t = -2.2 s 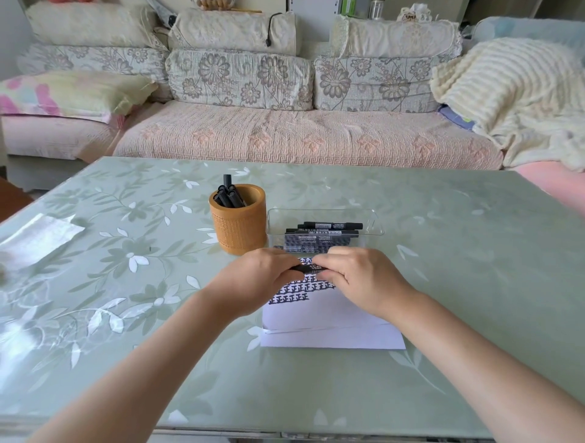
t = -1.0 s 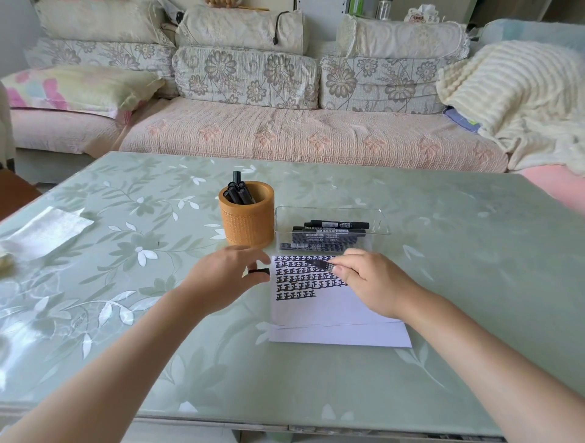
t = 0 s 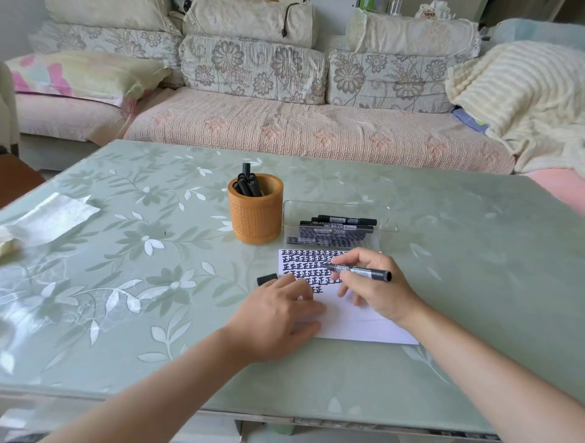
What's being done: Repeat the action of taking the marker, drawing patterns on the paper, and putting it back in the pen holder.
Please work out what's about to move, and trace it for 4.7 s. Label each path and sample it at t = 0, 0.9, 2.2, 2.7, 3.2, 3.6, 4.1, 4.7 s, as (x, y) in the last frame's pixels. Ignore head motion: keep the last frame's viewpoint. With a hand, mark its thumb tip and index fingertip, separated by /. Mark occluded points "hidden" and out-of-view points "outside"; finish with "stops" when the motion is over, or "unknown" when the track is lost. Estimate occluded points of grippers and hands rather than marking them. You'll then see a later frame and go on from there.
black marker: (358, 271) (361, 285) (372, 277) (363, 258) (320, 262) (320, 258) (311, 269) (299, 248)
black marker cap: (267, 279) (267, 279) (267, 279) (267, 273) (266, 268) (277, 260) (285, 269) (281, 244)
left hand: (318, 320)/(322, 314) (317, 316)/(323, 306) (318, 316)/(324, 305) (290, 272)/(295, 258) (270, 269)/(268, 266) (279, 262)/(282, 259) (285, 269)/(288, 267) (281, 260)/(278, 243)
right hand: (341, 272)/(335, 265) (334, 284)/(347, 287) (344, 282)/(353, 282) (346, 256)/(330, 245) (324, 268)/(324, 257) (323, 261)/(314, 254) (302, 273)/(300, 262) (301, 249)/(290, 242)

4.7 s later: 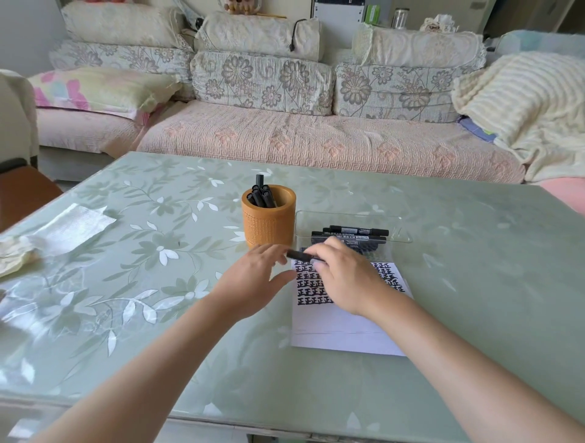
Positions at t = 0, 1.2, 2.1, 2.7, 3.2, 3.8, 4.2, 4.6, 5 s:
black marker: (313, 258) (273, 198) stops
black marker: hidden hidden (320, 224) (328, 262) (337, 263) (345, 251) (341, 276) (342, 270) (338, 269)
black marker cap: hidden hidden hidden hidden hidden (335, 242) (328, 274) (330, 269) (324, 268)
left hand: (295, 271)/(292, 253) (303, 306)/(297, 261) (308, 305)/(300, 262) (310, 266)/(310, 247) (306, 257)/(311, 251) (324, 255)/(319, 245) (332, 277)/(326, 276) (328, 267)/(321, 278) (326, 268)/(319, 273)
right hand: (314, 259)/(304, 253) (284, 200)/(275, 200) (318, 221)/(315, 222) (331, 264)/(311, 238) (348, 275)/(344, 262) (347, 253)/(336, 255) (343, 277)/(346, 286) (348, 275)/(345, 268) (338, 272)/(335, 269)

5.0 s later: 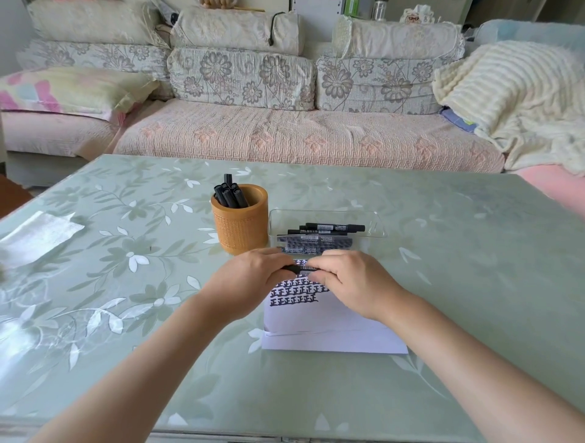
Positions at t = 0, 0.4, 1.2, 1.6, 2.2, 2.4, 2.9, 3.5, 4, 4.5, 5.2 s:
black marker: (309, 269) (321, 261) (347, 277) (356, 278) (354, 292) (355, 293) (357, 292) (363, 287) (350, 270) (310, 269) (300, 269)
black marker cap: (292, 269) (253, 270) (254, 270) (254, 270) (254, 270) (254, 270) (254, 270) (254, 270) (253, 267) (252, 264) (270, 268)
left hand: (295, 268)/(290, 273) (252, 265)/(260, 255) (304, 306)/(307, 303) (308, 325)/(312, 319) (309, 323)/(311, 316) (309, 322)/(312, 315) (309, 323)/(312, 315) (309, 323)/(312, 315) (267, 272)/(270, 271) (249, 264)/(253, 259) (267, 270)/(273, 266)
right hand: (308, 271)/(306, 268) (325, 265)/(315, 249) (320, 278)/(318, 270) (334, 282)/(340, 282) (331, 293)/(347, 293) (332, 294)/(348, 294) (336, 295)/(349, 293) (338, 293)/(350, 291) (335, 271)/(319, 259) (317, 278)/(310, 268) (315, 269)/(303, 261)

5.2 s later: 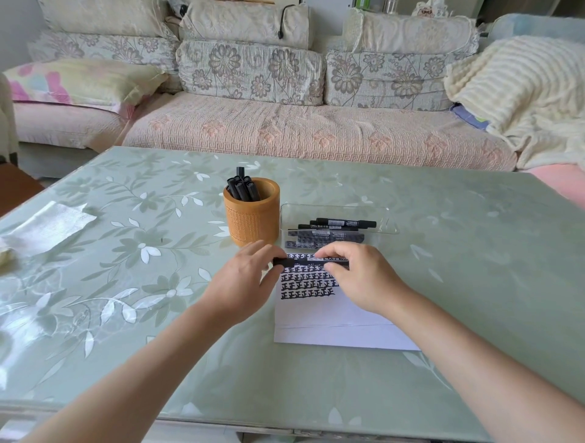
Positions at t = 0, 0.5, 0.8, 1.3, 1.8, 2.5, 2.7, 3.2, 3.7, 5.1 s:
black marker: (313, 263) (309, 270) (298, 268) (304, 218) (256, 159) (260, 187) stops
black marker cap: (283, 262) (287, 269) (283, 264) (289, 207) (257, 136) hidden hidden hidden hidden hidden
black marker: hidden hidden hidden hidden hidden hidden hidden (301, 226) (307, 247) (319, 271)
left hand: (279, 264)/(285, 259) (284, 267)/(287, 265) (282, 263)/(285, 261) (286, 286)/(280, 253) (287, 306)/(282, 254) (293, 293)/(287, 248) (294, 295)/(288, 250) (292, 296)/(288, 252) (291, 277)/(287, 245) (310, 268)/(293, 279)
right hand: (328, 264)/(315, 256) (304, 273)/(301, 267) (300, 268)/(294, 271) (309, 221)/(296, 214) (256, 156)/(259, 154) (302, 209)/(298, 217) (296, 219)/(318, 233) (298, 221)/(309, 223) (296, 247)/(303, 242) (330, 274)/(324, 270)

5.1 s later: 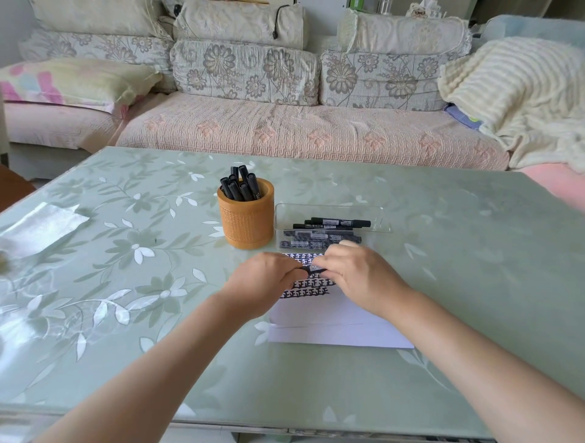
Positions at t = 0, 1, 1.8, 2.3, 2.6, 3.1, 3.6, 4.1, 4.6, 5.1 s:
black marker: (314, 270) (336, 260) (366, 277) (369, 285) (366, 289) (367, 290) (368, 290) (366, 260) (336, 272) (311, 257)
black marker cap: (302, 269) (263, 266) (261, 259) (261, 259) (261, 259) (261, 259) (261, 259) (261, 261) (261, 263) (270, 256)
left hand: (305, 267)/(288, 278) (269, 267)/(265, 261) (328, 319)/(327, 316) (327, 320)/(328, 311) (327, 319)/(328, 310) (327, 319)/(328, 308) (327, 320)/(329, 309) (292, 271)/(296, 265) (263, 260)/(263, 256) (273, 255)/(279, 253)
right hand: (324, 273)/(318, 269) (340, 264)/(321, 246) (344, 277)/(347, 269) (340, 286)/(353, 286) (339, 289)/(352, 287) (343, 291)/(355, 289) (341, 293)/(356, 291) (343, 262)/(334, 255) (329, 259)/(317, 261) (317, 259)/(310, 251)

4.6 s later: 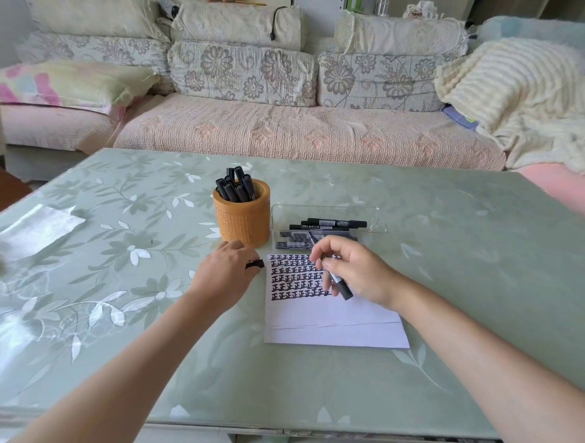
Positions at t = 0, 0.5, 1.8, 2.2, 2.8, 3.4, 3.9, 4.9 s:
black marker: (331, 272) (306, 258) (293, 242) (291, 179) (256, 179) hidden hidden hidden
black marker cap: (256, 264) (265, 257) (275, 241) (276, 162) (249, 165) hidden hidden hidden
left hand: (259, 261)/(259, 257) (269, 255)/(274, 254) (278, 235)/(281, 236) (234, 177)/(216, 153) (252, 190)/(236, 154) (244, 175)/(238, 151) (252, 188)/(245, 162) (296, 241)/(297, 230)
right hand: (325, 260)/(313, 261) (313, 259)/(305, 252) (294, 246)/(288, 246) (292, 187)/(287, 188) (252, 181)/(250, 182) (303, 218)/(294, 216) (282, 233)/(279, 231) (340, 251)/(344, 243)

